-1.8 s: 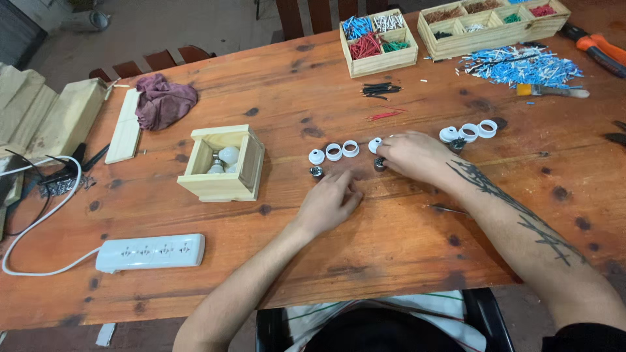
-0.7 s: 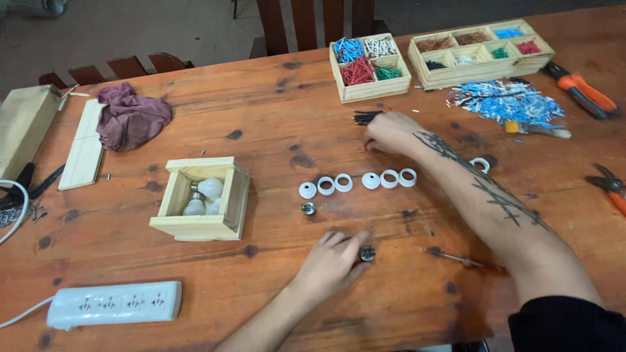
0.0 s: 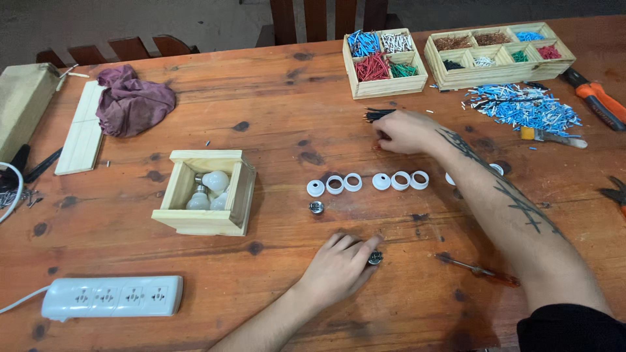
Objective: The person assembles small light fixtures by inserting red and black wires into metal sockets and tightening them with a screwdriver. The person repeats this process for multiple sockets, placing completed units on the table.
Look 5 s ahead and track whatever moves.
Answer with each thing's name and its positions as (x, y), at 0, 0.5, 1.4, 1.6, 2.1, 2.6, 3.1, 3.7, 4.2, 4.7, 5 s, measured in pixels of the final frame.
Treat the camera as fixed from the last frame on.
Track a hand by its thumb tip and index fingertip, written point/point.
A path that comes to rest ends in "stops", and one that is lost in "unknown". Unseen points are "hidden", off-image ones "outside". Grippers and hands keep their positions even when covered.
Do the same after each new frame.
short red wire: (377, 148) (384, 192) (343, 235) (349, 236) (350, 233) (359, 244) (381, 220) (373, 240) (384, 235) stops
left hand: (376, 266)/(377, 236) (376, 265)/(364, 228) (336, 227)/(340, 215) (336, 226)/(337, 215) (340, 228)/(336, 226) (358, 245)/(354, 238) (338, 226)/(336, 220) (368, 257)/(367, 242) (373, 270)/(366, 221) stops
right hand: (383, 145)/(384, 143) (385, 189)/(380, 185) (356, 260)/(351, 250) (363, 252)/(360, 248) (365, 253)/(369, 255) (365, 260)/(362, 248) (387, 237)/(381, 228) (381, 250)/(373, 247) (383, 245)/(380, 235) (379, 251)/(376, 243) (380, 250)/(379, 241)

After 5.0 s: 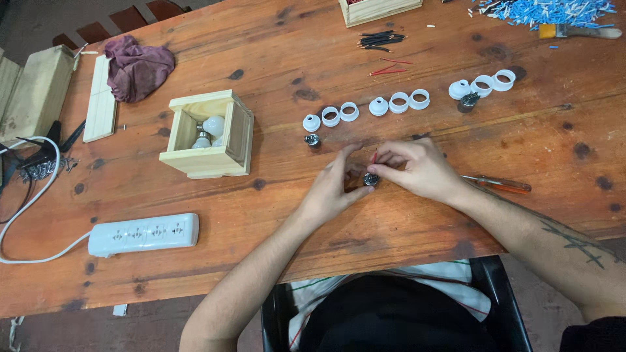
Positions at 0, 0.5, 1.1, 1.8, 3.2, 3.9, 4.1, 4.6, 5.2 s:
short red wire: (375, 159) (372, 164) (369, 172) (371, 178) (368, 176) (367, 179) (366, 178) (368, 180) (362, 181)
orange-handled screwdriver: (494, 182) (494, 182) (494, 182) (494, 182) (488, 196) (412, 198) (415, 201) (414, 204) (416, 195)
left hand: (373, 192)/(361, 146) (373, 192)/(360, 145) (378, 199)/(363, 177) (377, 199)/(360, 177) (367, 184)/(365, 179) stops
right hand: (373, 170)/(370, 161) (372, 174)/(370, 166) (370, 178)/(365, 173) (371, 181)/(369, 177) (480, 212)/(502, 176) (419, 211)/(419, 202) (420, 219)/(432, 195) (422, 212)/(427, 208) (433, 197)/(433, 202)

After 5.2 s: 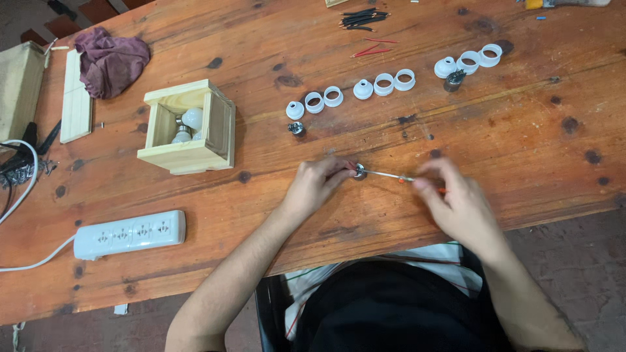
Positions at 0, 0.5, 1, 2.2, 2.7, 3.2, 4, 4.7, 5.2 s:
metal lamp socket: (359, 172) (358, 171) (358, 172) (361, 175) (361, 175) (361, 176) (362, 174) (362, 173) (345, 164)
short red wire: (350, 166) (348, 165) (351, 166) (356, 167) (358, 166) (359, 167) (359, 167) (362, 160) (353, 148)
orange-handled screwdriver: (404, 178) (407, 175) (409, 177) (399, 182) (397, 179) (378, 180) (395, 177) (403, 174) (376, 173)
left hand: (355, 174)/(352, 168) (353, 174)/(349, 169) (354, 174)/(351, 169) (359, 175)/(360, 168) (359, 178)/(362, 169) (359, 178)/(361, 166) (363, 179)/(365, 170) (367, 185)/(366, 169) (338, 164)/(356, 158)
right hand: (423, 179)/(423, 184) (420, 189)/(435, 169) (416, 191)/(425, 172) (411, 177)/(413, 180) (401, 173)/(401, 195) (402, 194)/(389, 185) (393, 182)/(383, 179) (409, 181)/(397, 186) (394, 195)/(381, 179)

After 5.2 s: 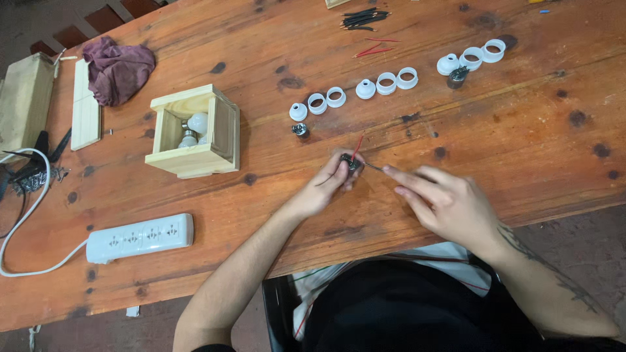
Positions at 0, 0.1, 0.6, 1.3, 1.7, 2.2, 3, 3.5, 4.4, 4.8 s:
metal lamp socket: (350, 162) (352, 164) (355, 168) (360, 181) (361, 183) (344, 161) (357, 176) (351, 172) (323, 167) (329, 171)
short red wire: (358, 147) (360, 148) (363, 156) (368, 173) (374, 173) (349, 142) (376, 161) (363, 167) (326, 159) (331, 163)
orange-handled screwdriver: (381, 170) (377, 170) (372, 173) (378, 187) (378, 189) (398, 174) (435, 148) (421, 138) (355, 186) (351, 186)
left hand: (344, 162)/(361, 156) (343, 164)/(362, 159) (352, 172)/(364, 169) (362, 184)/(367, 182) (365, 188)/(368, 181) (345, 167)/(358, 161) (362, 183)/(369, 174) (357, 178)/(368, 164) (301, 137)/(337, 166) (306, 141)/(341, 169)
right hand: (400, 192)/(386, 177) (397, 190)/(381, 177) (394, 193)/(379, 183) (401, 202)/(384, 191) (395, 205)/(381, 197) (416, 172)/(405, 159) (363, 171)/(364, 168) (397, 161)/(408, 129) (371, 206)/(364, 195) (369, 208)/(356, 193)

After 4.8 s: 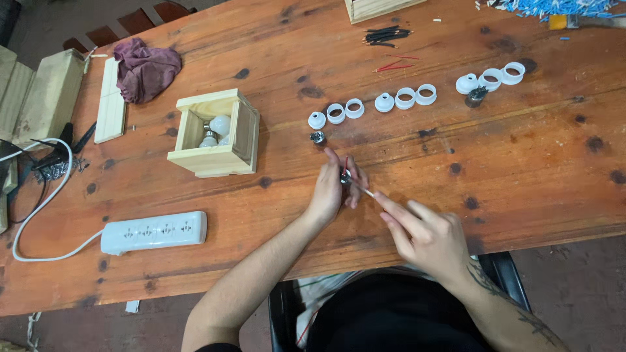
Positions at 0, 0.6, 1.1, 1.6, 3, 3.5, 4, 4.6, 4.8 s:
metal lamp socket: (345, 178) (357, 183) (370, 185) (362, 191) (359, 191) (360, 185) (358, 183) (346, 183) (359, 187)
short red wire: (348, 170) (368, 168) (377, 171) (370, 173) (366, 169) (365, 161) (360, 159) (353, 172) (364, 185)
orange-handled screwdriver: (370, 193) (375, 194) (380, 193) (400, 212) (368, 194) (368, 187) (366, 184) (399, 186) (427, 156)
left hand: (325, 148)/(357, 177) (345, 151)/(366, 185) (364, 154)/(372, 188) (357, 160)/(361, 198) (348, 160)/(367, 196) (349, 157)/(366, 194) (348, 158)/(363, 189) (333, 155)/(358, 184) (344, 168)/(366, 189)
right hand: (385, 216)/(373, 201) (389, 217)/(375, 204) (391, 214)/(381, 203) (395, 199)/(380, 196) (381, 214)/(370, 200) (379, 203)/(369, 197) (379, 196)/(370, 189) (402, 180)/(386, 180) (428, 166)/(433, 162)

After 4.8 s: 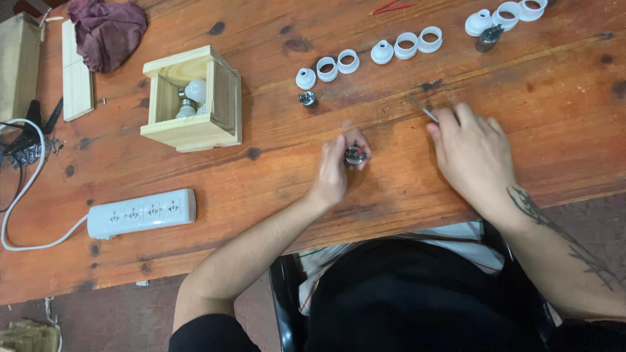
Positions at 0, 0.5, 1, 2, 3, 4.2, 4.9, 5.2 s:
metal lamp socket: (355, 155) (363, 165) (367, 154) (370, 145) (367, 139) stops
short red wire: (361, 153) (376, 163) (378, 147) hidden hidden hidden hidden hidden
orange-handled screwdriver: (430, 115) (445, 135) stops
left hand: (337, 134)/(362, 157) (354, 144)/(373, 168) (351, 142)/(378, 153) (382, 155)/(366, 135) (330, 126)/(332, 114) (331, 120)/(335, 111) stops
right hand: (432, 126)/(437, 121) (367, 174)/(370, 157) (372, 167)/(376, 151) outside outside outside outside outside

